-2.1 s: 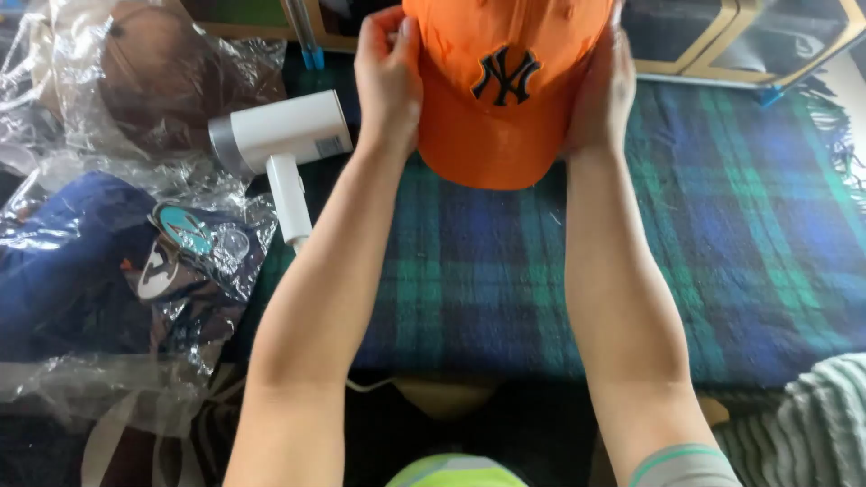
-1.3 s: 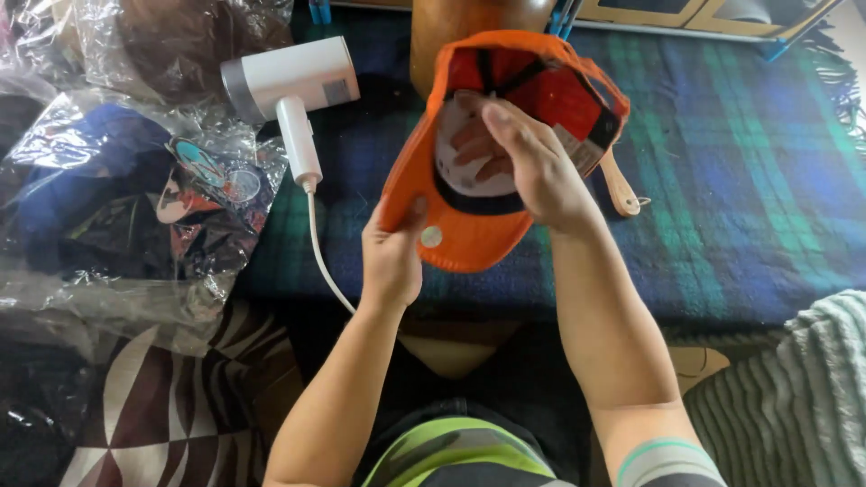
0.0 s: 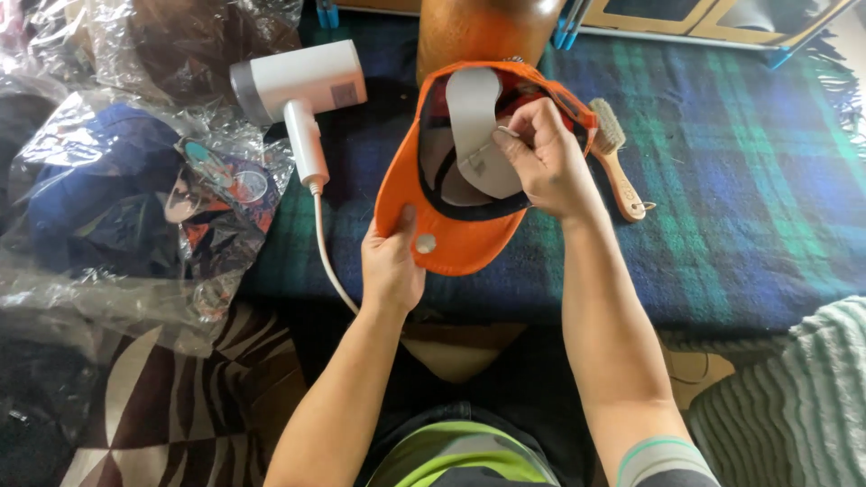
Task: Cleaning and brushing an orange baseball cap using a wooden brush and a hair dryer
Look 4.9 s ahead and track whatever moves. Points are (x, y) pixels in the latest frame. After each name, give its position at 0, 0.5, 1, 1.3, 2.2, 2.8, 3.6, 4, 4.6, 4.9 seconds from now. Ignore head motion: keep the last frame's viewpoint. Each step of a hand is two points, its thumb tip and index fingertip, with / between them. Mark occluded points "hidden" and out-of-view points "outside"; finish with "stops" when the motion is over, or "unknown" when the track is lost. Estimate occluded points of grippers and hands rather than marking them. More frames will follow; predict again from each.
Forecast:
orange baseball cap: (476, 162) (458, 182) (477, 212) (499, 191) (520, 194) (515, 185) (521, 173) (528, 171) (523, 169) (517, 173)
wooden brush: (616, 160) (616, 160) (616, 160) (616, 160) (501, 166) (523, 144) (455, 177) (432, 231) (460, 164) (486, 147)
cardboard cap insert: (480, 138) (582, 41) (510, 93) stops
left hand: (417, 200)/(413, 192) (394, 230)/(397, 213) (398, 248)/(395, 224) (419, 219)/(412, 211) (457, 235)/(414, 178) (455, 242)/(426, 189) (451, 241)/(416, 187) (450, 241)/(428, 197) (449, 243)/(412, 190) (450, 243)/(417, 192)
right hand: (499, 136)/(511, 131) (609, 22)/(593, 16) (569, 35)/(563, 28) (612, 126)/(634, 127) (524, 198)/(540, 159) (542, 162)/(562, 127) (485, 192)/(499, 169) (461, 234)/(480, 213) (482, 197)/(510, 183) (494, 177)/(527, 174)

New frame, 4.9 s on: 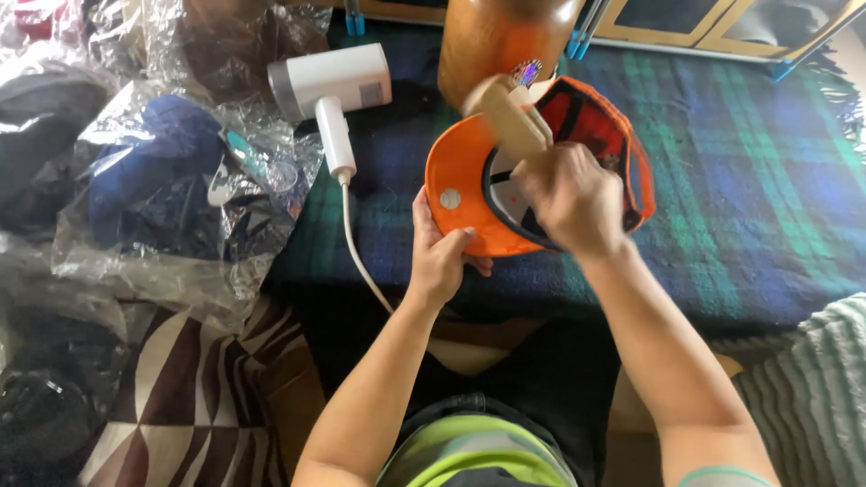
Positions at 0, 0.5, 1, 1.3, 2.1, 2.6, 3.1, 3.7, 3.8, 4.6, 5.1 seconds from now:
orange baseball cap: (534, 165) (540, 161) (532, 167) (532, 170) (540, 171) (505, 166) (516, 152) (512, 135) (509, 139) (554, 149) (557, 166)
wooden brush: (517, 127) (475, 170) (523, 110) (546, 108) (545, 166) (580, 196) (495, 247) (520, 206) (520, 207) (548, 149) (545, 161)
left hand: (469, 231)/(439, 183) (470, 229)/(439, 181) (469, 231)/(439, 184) (471, 233)/(447, 186) (469, 182)/(477, 171) (459, 205)/(448, 169) (454, 219)/(436, 179) (451, 196)/(440, 160) (441, 199)/(431, 164) (454, 191)/(452, 170) (464, 197)/(463, 181)
right hand: (513, 168)/(544, 166) (502, 189)/(519, 184) (524, 152)/(558, 160) (545, 147)/(575, 155) (548, 200)/(563, 191) (575, 246)/(573, 235) (504, 298)/(521, 253) (518, 263)/(525, 227) (532, 267)/(531, 245) (555, 192)/(549, 180) (558, 207)/(560, 186)

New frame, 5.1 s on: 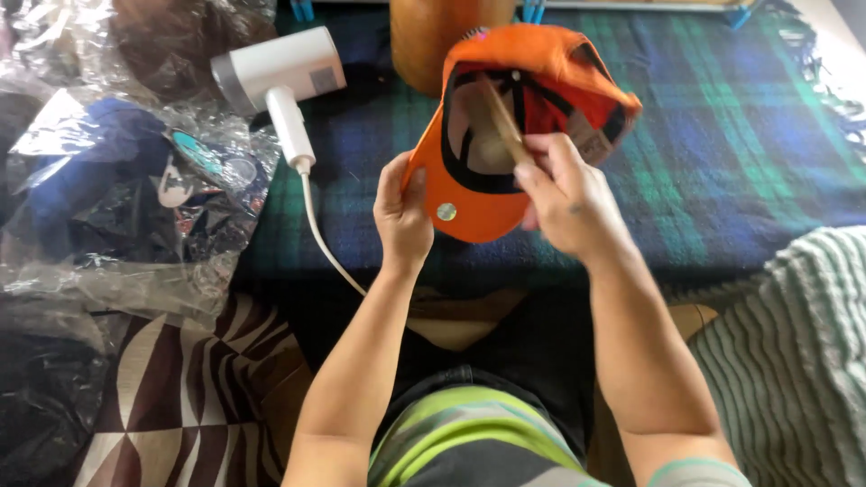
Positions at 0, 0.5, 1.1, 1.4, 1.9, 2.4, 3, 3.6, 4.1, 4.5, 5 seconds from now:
orange baseball cap: (514, 129) (477, 110) (468, 132) (482, 119) (478, 125) (483, 132) (459, 133) (478, 125) (488, 131) (487, 140) (460, 127)
wooden brush: (501, 124) (482, 167) (443, 155) (445, 145) (455, 164) (455, 159) (504, 146) (450, 160) (454, 157) (460, 157) (494, 140)
left hand: (425, 170)/(422, 154) (393, 174)/(390, 160) (424, 171)/(406, 146) (422, 160)/(404, 133) (421, 164)/(401, 132) (425, 172)/(401, 142) (414, 163)/(392, 130) (420, 169)/(398, 137) (426, 172)/(408, 134) (426, 176)/(411, 137) (429, 140)/(429, 87)
right hand: (517, 170)/(518, 149) (508, 203)/(508, 196) (474, 202)/(463, 174) (479, 190)/(465, 164) (494, 205)/(484, 184) (486, 200)/(475, 177) (542, 190)/(532, 176) (483, 201)/(471, 172) (475, 192)/(474, 184) (485, 206)/(487, 200) (502, 176)/(508, 163)

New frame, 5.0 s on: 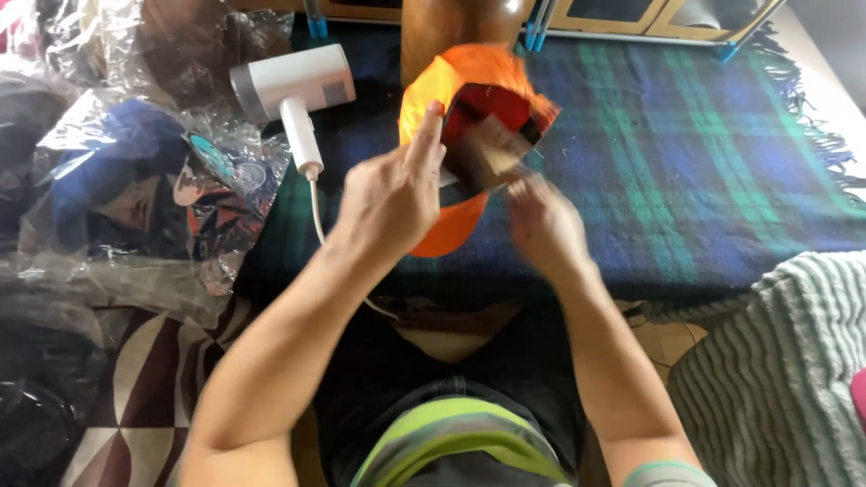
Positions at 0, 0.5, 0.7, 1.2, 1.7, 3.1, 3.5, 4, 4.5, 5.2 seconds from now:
orange baseball cap: (467, 139) (461, 149) (456, 156) (467, 146) (431, 113) (443, 120) (451, 120) (465, 121) (449, 120) (446, 127)
wooden brush: (497, 156) (566, 53) (530, 33) (549, 54) (563, 52) (457, 159) (478, 154) (460, 165) (485, 186) (464, 181)
left hand: (438, 151)/(440, 102) (466, 74)/(457, 79) (459, 75)/(452, 83) (473, 227)/(389, 180) (408, 148)/(406, 127) (411, 172)/(417, 149) (419, 188)/(410, 165) (422, 173)/(426, 149) (414, 188)/(405, 164) (422, 180)/(407, 154)
right hand: (503, 189)/(509, 178) (523, 118)/(537, 100) (511, 86)/(513, 77) (531, 77)/(533, 75) (520, 60)/(535, 62) (475, 205)/(471, 197) (495, 202)/(499, 202) (476, 208)/(474, 188) (502, 222)/(498, 204) (491, 231)/(482, 205)

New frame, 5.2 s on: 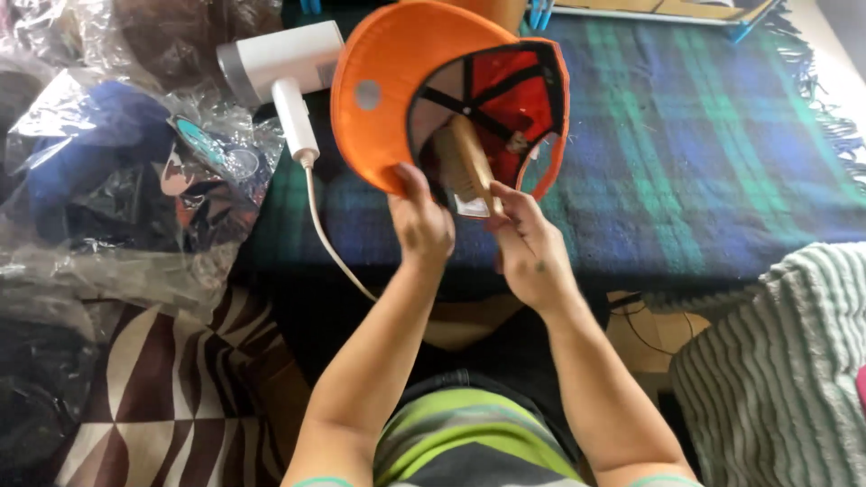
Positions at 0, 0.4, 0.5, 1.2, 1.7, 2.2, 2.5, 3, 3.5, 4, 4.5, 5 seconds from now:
orange baseball cap: (451, 106) (461, 106) (456, 103) (447, 100) (459, 96) (492, 109) (502, 98) (518, 89) (502, 86) (503, 108) (519, 106) (496, 98)
wooden brush: (470, 165) (464, 144) (471, 161) (469, 177) (515, 162) (517, 108) (493, 148) (500, 142) (477, 181) (511, 128) (484, 204) (486, 192)
left hand: (425, 162)/(408, 135) (429, 163)/(417, 136) (410, 165)/(408, 139) (411, 179)/(400, 154) (410, 129)/(400, 100) (493, 25)/(486, 48) (486, 28)/(472, 63) (493, 35)/(476, 77) (461, 24)/(468, 49) (463, 61)/(468, 60) (468, 65)/(479, 86) (445, 41)/(454, 60)
right hand: (497, 219)/(489, 191) (489, 198)/(485, 170) (490, 200)/(490, 182) (496, 215)/(488, 194) (530, 204)/(529, 174) (540, 136)/(564, 185) (546, 184)/(545, 192) (536, 187)/(515, 151) (523, 209)/(498, 191) (554, 177)/(536, 147) (523, 230)/(493, 209) (533, 231)/(514, 209)

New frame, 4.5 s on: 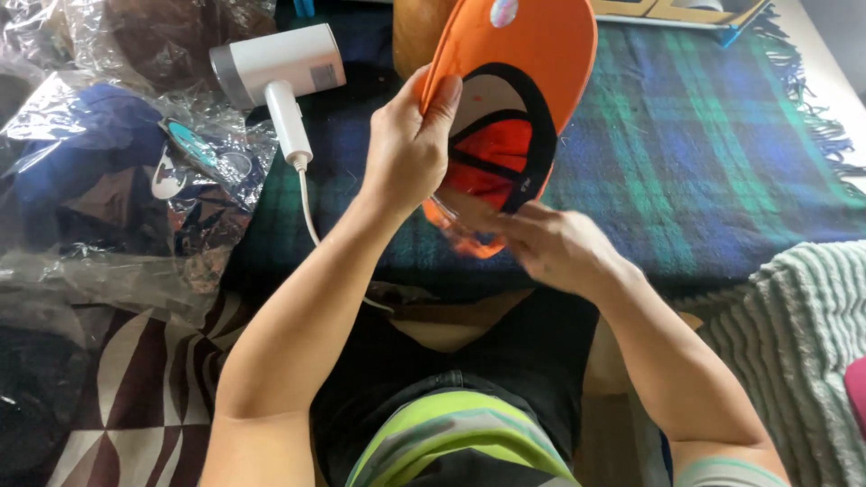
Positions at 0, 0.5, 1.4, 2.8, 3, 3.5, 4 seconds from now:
orange baseball cap: (503, 119) (481, 111) (494, 125) (488, 122) (493, 112) (494, 120) (508, 109)
wooden brush: (474, 214) (475, 202) (494, 149) (477, 187) (509, 169) (493, 166) (500, 161)
left hand: (453, 80)/(465, 100) (430, 58)/(440, 75) (459, 75)/(466, 85) (437, 89)/(446, 72) (446, 79)/(455, 62) (467, 73)/(475, 55) (466, 70)/(476, 59)
right hand: (513, 239)/(482, 218) (522, 239)/(502, 218) (537, 193)/(528, 181) (528, 221)/(505, 207) (562, 211)/(529, 185) (536, 191)/(509, 188) (540, 195)/(517, 174)

